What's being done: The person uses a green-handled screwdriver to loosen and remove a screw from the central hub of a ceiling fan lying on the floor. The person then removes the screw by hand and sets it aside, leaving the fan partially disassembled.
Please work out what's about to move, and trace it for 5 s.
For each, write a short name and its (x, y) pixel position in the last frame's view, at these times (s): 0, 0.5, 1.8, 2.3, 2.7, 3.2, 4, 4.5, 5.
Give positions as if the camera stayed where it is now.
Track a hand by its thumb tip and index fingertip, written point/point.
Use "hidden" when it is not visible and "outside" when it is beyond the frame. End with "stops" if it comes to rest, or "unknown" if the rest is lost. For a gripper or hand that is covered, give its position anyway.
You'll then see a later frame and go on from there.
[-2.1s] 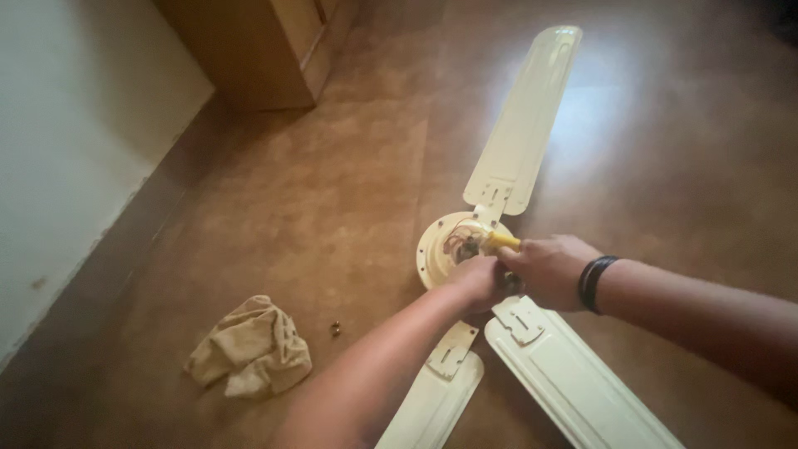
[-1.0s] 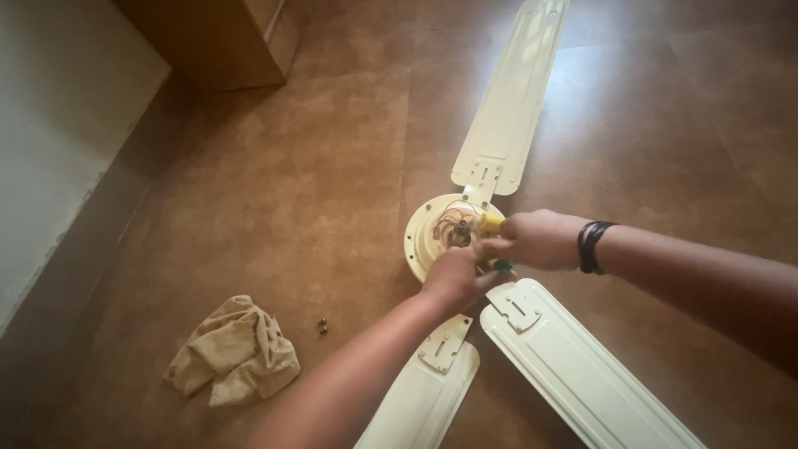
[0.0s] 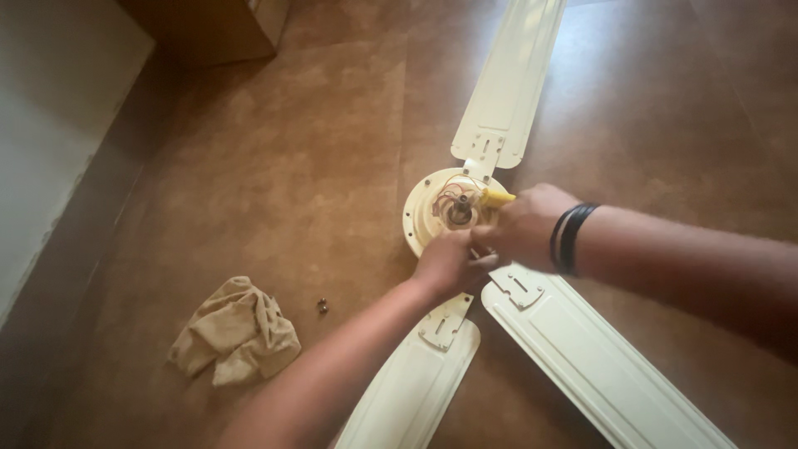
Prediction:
green-handled screwdriver: hidden hidden (487, 240) (484, 242) hidden hidden hidden (460, 226) (485, 287)
cream ceiling fan: (456, 216) (458, 217) (445, 212) (448, 207) (449, 211) (451, 213) (448, 220) (453, 229) (439, 236)
left hand: (504, 260)/(499, 251) (508, 259)/(504, 243) (510, 251)/(502, 234) (507, 254)/(498, 240) (509, 264)/(497, 248) (491, 256)/(483, 250) (493, 251)/(486, 241) (484, 249)/(477, 247) (472, 251)/(474, 237)
right hand: (500, 248)/(486, 242) (501, 257)/(499, 251) (505, 250)/(515, 239) (506, 245)/(514, 244) (511, 251)/(518, 254) (502, 245)/(509, 250) (487, 249)/(486, 248) (469, 246)/(491, 234) (418, 265)/(432, 236)

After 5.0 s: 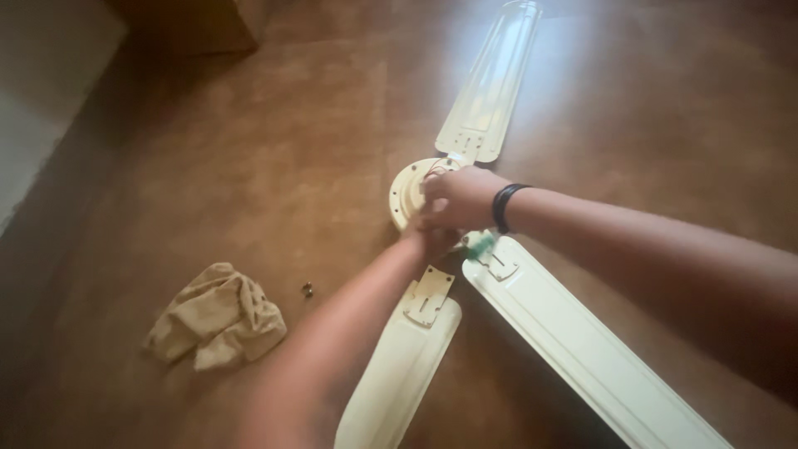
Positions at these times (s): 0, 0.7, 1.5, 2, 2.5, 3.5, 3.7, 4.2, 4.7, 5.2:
green-handled screwdriver: (478, 247) hidden hidden (769, 308) (747, 269) (709, 255) (678, 195) (518, 132) (489, 157) (505, 180)
cream ceiling fan: (439, 203) (444, 193) (457, 198) (452, 190) (452, 190) (452, 190) (452, 190) (452, 190) (452, 206) (462, 198)
left hand: (465, 223)/(466, 213) (462, 251)/(463, 250) (463, 234)/(461, 233) (583, 257)/(581, 244) (687, 286)/(678, 264) (657, 293)/(647, 280) (613, 235)/(617, 232) (514, 197)/(510, 190) (487, 202)/(480, 198) (470, 216)/(475, 205)
right hand: (422, 224)/(432, 204) (640, 255)/(630, 212) unknown

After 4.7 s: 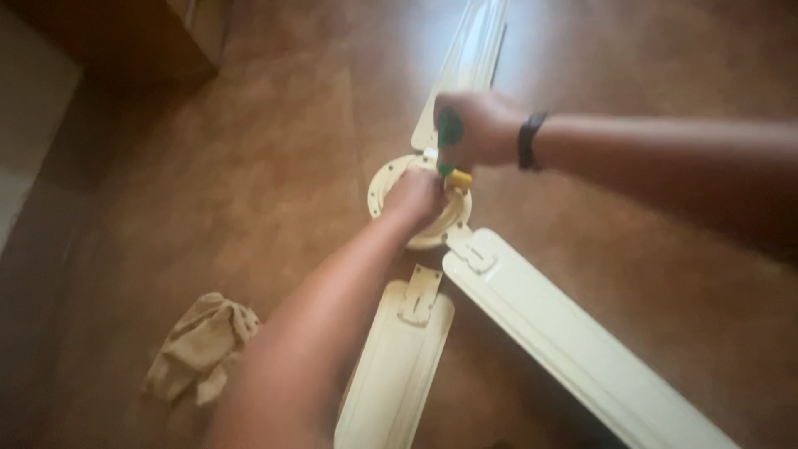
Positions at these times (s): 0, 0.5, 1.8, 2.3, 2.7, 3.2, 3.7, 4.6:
green-handled screwdriver: (448, 150) (468, 173) (457, 179) (456, 182) (445, 193) hidden hidden hidden
left hand: (452, 196)/(445, 191) (437, 211)/(441, 199) (415, 224)/(416, 221) (413, 220)/(417, 220) (432, 169)/(427, 145) (430, 185)/(421, 169) stops
right hand: (446, 159)/(445, 128) (472, 174)/(469, 154) (461, 183)/(459, 155) (458, 186)/(458, 162) (457, 193)/(443, 191) (463, 205)/(470, 205) (460, 206)/(457, 207) (441, 231)/(437, 240)

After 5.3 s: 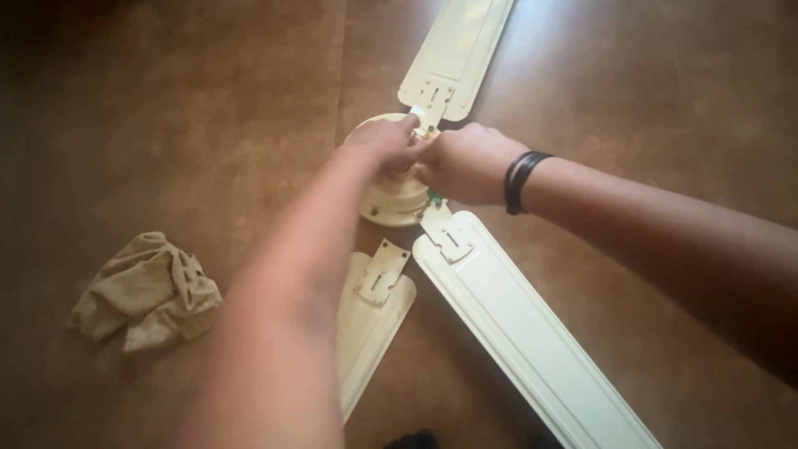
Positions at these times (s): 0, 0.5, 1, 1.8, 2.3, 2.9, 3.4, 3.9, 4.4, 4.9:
green-handled screwdriver: (434, 196) (423, 203) (438, 194) (424, 206) (416, 214) (413, 191) (416, 193) (419, 195) (421, 196) (432, 188)
cream ceiling fan: (397, 171) (390, 174) (391, 172) (390, 169) (385, 164) (380, 163) (381, 161) (382, 163) stops
left hand: (427, 157)/(412, 129) (416, 152)/(400, 126) (358, 137)/(332, 137) (342, 173)/(350, 192) (338, 172)/(349, 184) (344, 170)/(355, 187) (338, 165)/(337, 182) (342, 169)/(343, 187) (347, 168)/(347, 187) (349, 167)/(350, 184)
right hand: (420, 172)/(431, 180) (433, 184)/(407, 184) (463, 182)/(443, 182) (440, 199)/(443, 203) (450, 237)/(459, 244) (375, 204)/(381, 179) (431, 175)/(436, 173) (408, 191)/(393, 191) (420, 166)/(415, 162) (445, 175)/(419, 173)

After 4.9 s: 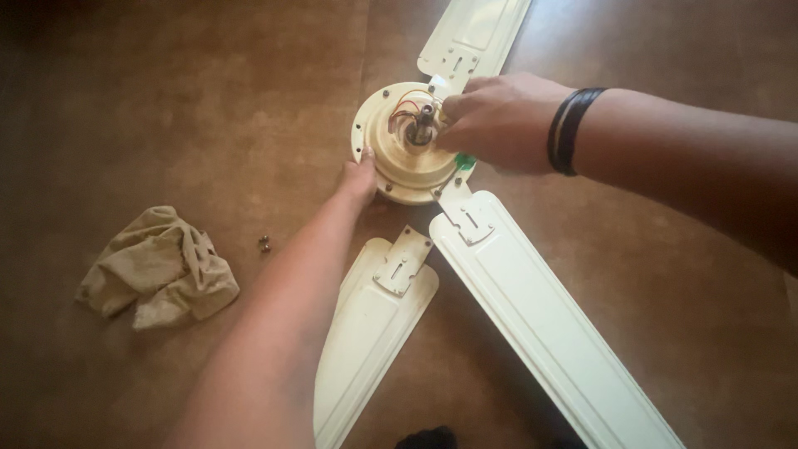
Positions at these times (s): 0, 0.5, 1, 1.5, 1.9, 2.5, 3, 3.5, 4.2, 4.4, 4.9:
green-handled screwdriver: (463, 163) (447, 163) (435, 135) (438, 154) (434, 144) (444, 145) (458, 133) (442, 130) (444, 136) (448, 123) (446, 132)
left hand: (371, 143)/(369, 162) (438, 172)/(434, 134) (452, 166)/(439, 154) (458, 167)/(445, 150) (436, 165)/(439, 136) (459, 171)/(460, 143) (475, 158)/(459, 132) (470, 162)/(454, 149) (460, 162)/(442, 139) (469, 169)/(456, 150) (476, 155)/(457, 147)
right hand: (478, 150)/(450, 147) (399, 140)/(421, 117) (423, 151)/(441, 126) (445, 140)/(423, 125) (445, 133)/(422, 135) (430, 143)/(442, 125) (450, 110)/(481, 111) (454, 144)/(437, 121) (455, 155)/(429, 125) (442, 140)/(457, 123) (422, 130)/(439, 128)

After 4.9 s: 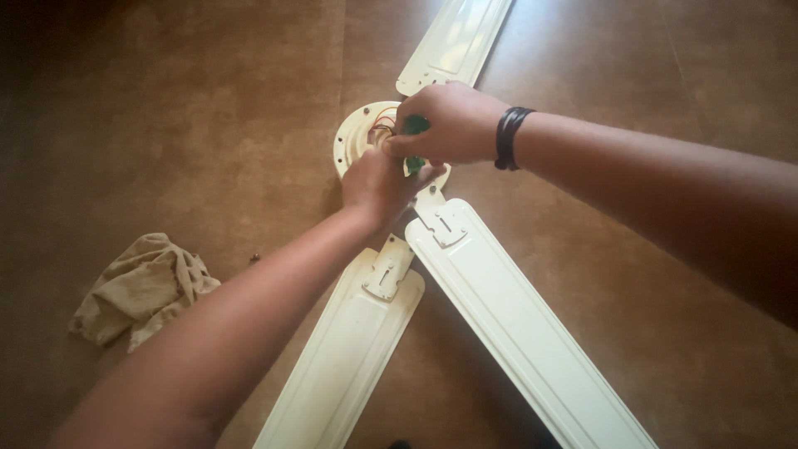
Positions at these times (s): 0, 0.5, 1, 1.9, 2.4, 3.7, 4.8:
green-handled screwdriver: (414, 150) (419, 130) (424, 158) (424, 162) (417, 164) (416, 161) (419, 154)
left hand: (443, 169)/(428, 163) (428, 161)/(417, 145) (428, 168)/(423, 146) (434, 173)/(415, 157) (437, 171)/(429, 142) (436, 175)/(422, 155) (435, 172)/(422, 160)
right hand: (389, 148)/(407, 146) (413, 148)/(422, 122) (431, 150)/(425, 146) (422, 135)/(431, 135) (421, 150)/(410, 124) (407, 141)/(416, 134) (431, 147)/(415, 149)

